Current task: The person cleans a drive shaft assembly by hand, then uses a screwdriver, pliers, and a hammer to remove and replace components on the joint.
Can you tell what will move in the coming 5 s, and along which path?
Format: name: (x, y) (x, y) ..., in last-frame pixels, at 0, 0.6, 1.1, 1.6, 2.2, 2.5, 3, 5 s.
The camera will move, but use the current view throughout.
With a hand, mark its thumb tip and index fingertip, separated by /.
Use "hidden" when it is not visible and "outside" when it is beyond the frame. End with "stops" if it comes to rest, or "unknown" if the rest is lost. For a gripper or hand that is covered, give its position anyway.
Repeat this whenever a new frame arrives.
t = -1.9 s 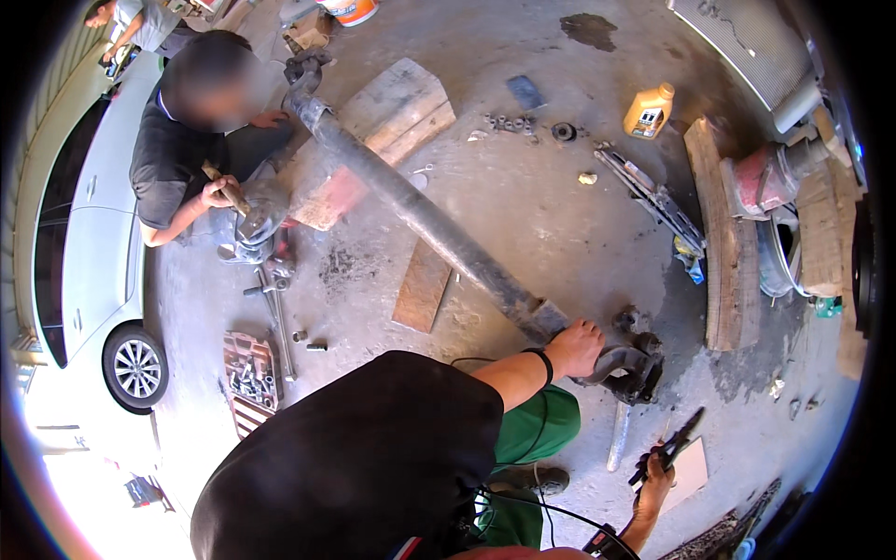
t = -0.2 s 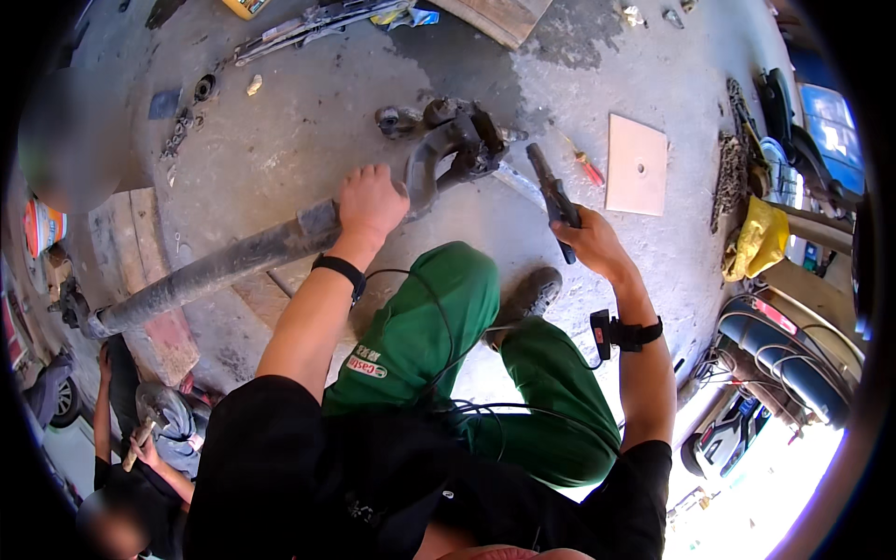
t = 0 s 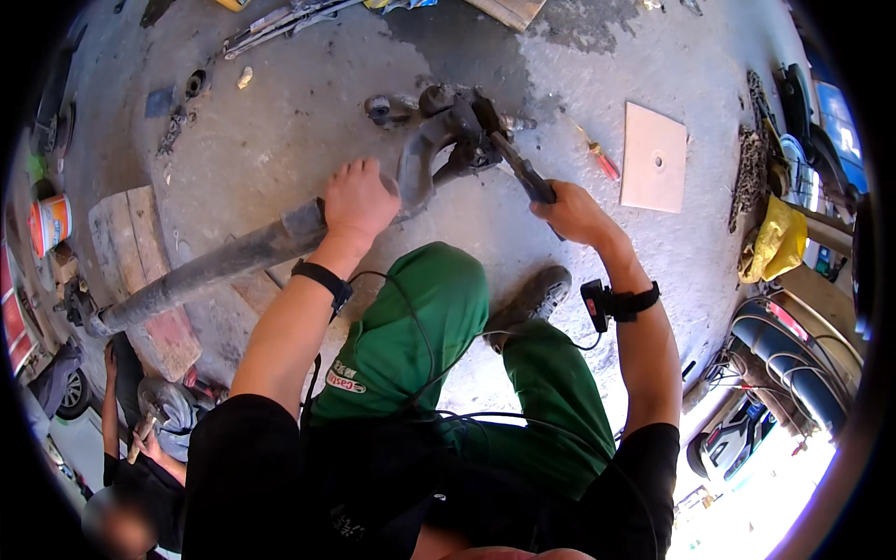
long metal axle shaft assembly: (227, 262) (229, 262) (230, 260) (228, 260) (230, 261) (231, 260) (233, 255) (229, 242)
black-handled pliers: (526, 175) (521, 168) (522, 170) (516, 178) (549, 105) (545, 120) (546, 137) (506, 193)
left hand: (386, 180)/(371, 172) (387, 182)/(373, 174) (384, 180)/(373, 175) (387, 181)/(374, 172) (383, 182)/(370, 175) (382, 182)/(369, 175) (383, 188)/(370, 176) (359, 241)/(342, 228)
right hand: (535, 206)/(545, 205) (535, 199)/(544, 199) (546, 199)/(546, 203) (522, 207)/(521, 197) (562, 148)/(552, 135) (561, 151)/(554, 139) (555, 163)/(554, 158) (514, 205)/(507, 184)

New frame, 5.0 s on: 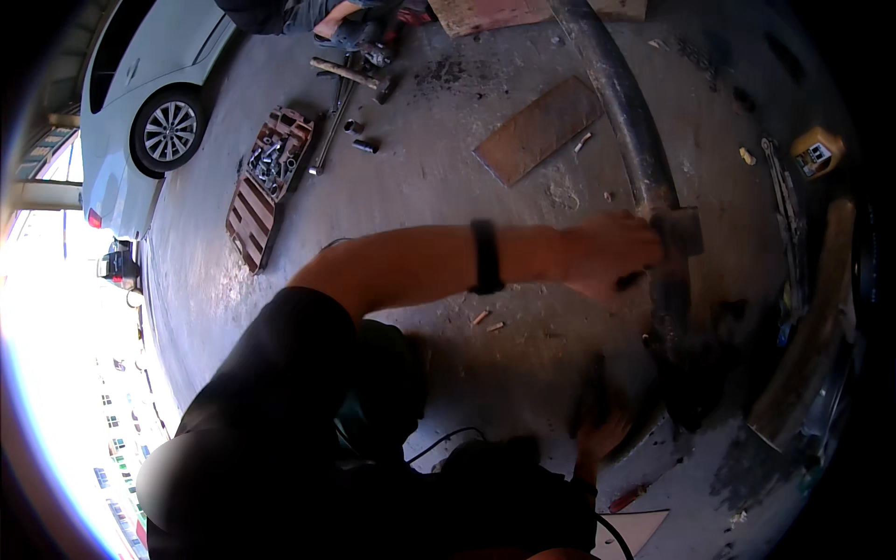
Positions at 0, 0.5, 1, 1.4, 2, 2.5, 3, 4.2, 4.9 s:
long metal axle shaft assembly: (626, 109) (635, 79) (635, 79) (635, 79) (635, 79) (603, 90) (575, 74) stops
black-handled pliers: (592, 396) (613, 405) (608, 390) (590, 382) (598, 390) stops
wooden-handled hammer: (353, 76) (353, 76) (351, 76) (354, 110) (568, 495) (747, 492) (718, 454) stops
left hand: (634, 276)/(647, 257) (410, 107)/(381, 95) (396, 105)/(393, 98) (424, 145)/(418, 141) (562, 309)/(534, 319) (729, 321)/(715, 297) (675, 270)/(682, 264) stops
right hand: (592, 410)/(612, 402) (611, 417)/(623, 404) (573, 388)/(578, 382) (580, 382)/(585, 374) (577, 412)/(637, 379) (734, 426)/(737, 423) (703, 420)/(703, 424) stops

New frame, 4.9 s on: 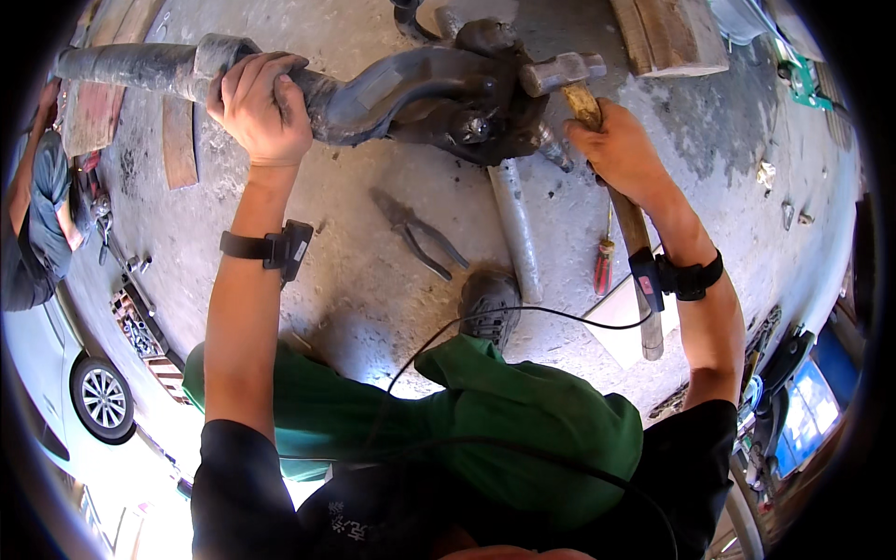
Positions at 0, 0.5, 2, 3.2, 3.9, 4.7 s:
long metal axle shaft assembly: (161, 66) (158, 72) (152, 76) stops
wooden-handled hammer: (602, 147) (582, 148) (654, 219) stops
red and yellow screwdriver: (606, 246) (606, 246) (605, 238) (508, 167) (537, 165) (499, 182)
right hand: (563, 126)/(580, 128) (551, 136)/(570, 143) (594, 251)/(615, 233) (502, 203)/(512, 199) (520, 193)/(542, 219) (477, 199)/(487, 200)

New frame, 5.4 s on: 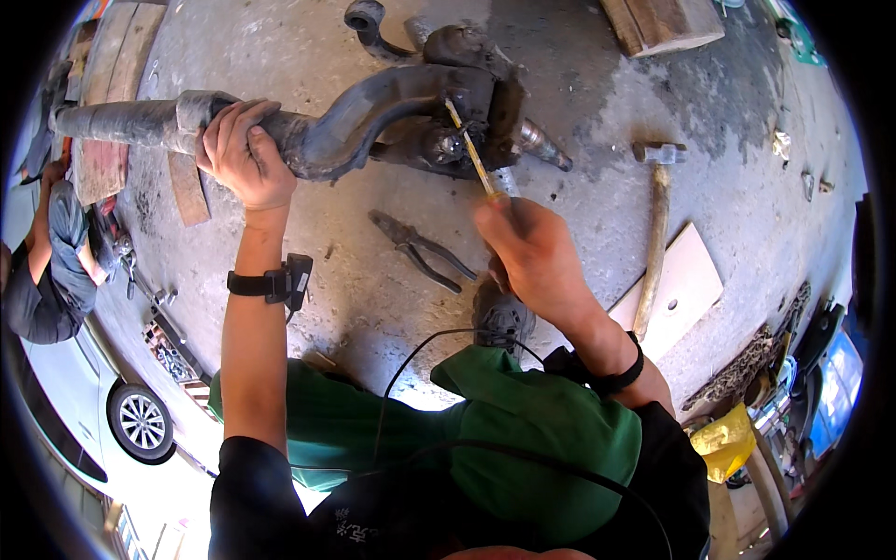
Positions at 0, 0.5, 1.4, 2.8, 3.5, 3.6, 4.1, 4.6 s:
long metal axle shaft assembly: (147, 122) (148, 120) (146, 126) (145, 137) (141, 145) (144, 147) (138, 140) hidden
red and yellow screwdriver: (493, 197) (495, 197) (518, 228) (577, 223) (590, 183) (591, 175) (512, 202) (636, 229)
left hand: (260, 126)/(271, 101) (258, 125)/(269, 101) (262, 124)/(273, 100) (269, 117)/(274, 100) (266, 116)/(280, 94) (270, 114)/(282, 93) (274, 106)/(284, 86) (273, 116)/(276, 99)
right hand: (482, 208)/(493, 238) (484, 214)/(490, 232) (519, 239)/(515, 233) (572, 244)/(582, 235) (614, 207)/(602, 155) (618, 197)/(600, 143) (542, 210)/(531, 185) (632, 245)/(638, 226)

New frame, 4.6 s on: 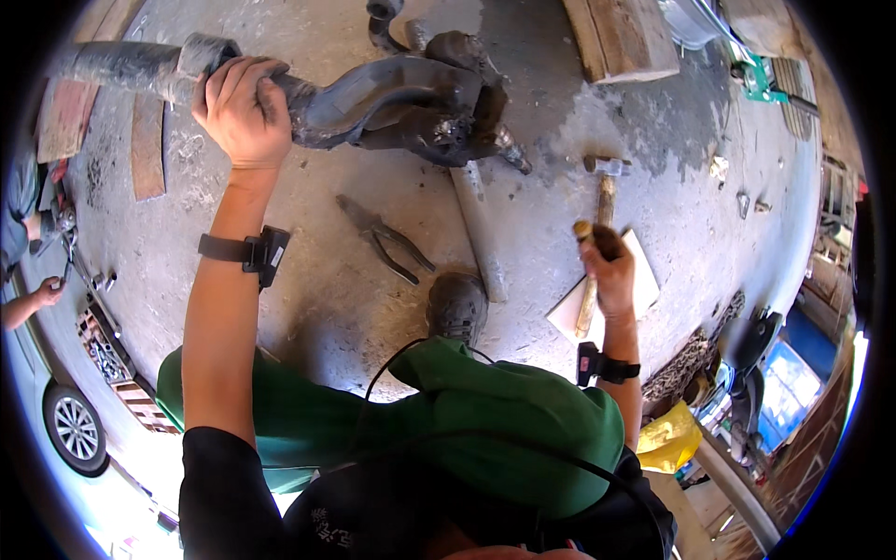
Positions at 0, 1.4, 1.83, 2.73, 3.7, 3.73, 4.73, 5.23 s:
long metal axle shaft assembly: hidden (99, 72) (112, 49) hidden (102, 49) (107, 44) outside (118, 37)
wooden-handled hammer: (603, 217) (78, 290) (132, 205) hidden hidden hidden hidden hidden
left hand: (272, 79)/(278, 63) (322, 75)/(295, 55) (327, 127)/(309, 103) (294, 145)/(287, 117) (256, 201)/(249, 177) (255, 214)/(248, 190) (218, 153)/(210, 130) (223, 254)/(224, 235)
right hand: (581, 245)/(584, 230) (258, 239)/(285, 232) (111, 209)/(121, 211) (73, 92)/(77, 102) (209, 45)/outside (212, 56)/(199, 7) (239, 28)/outside (224, 63)/(225, 20)

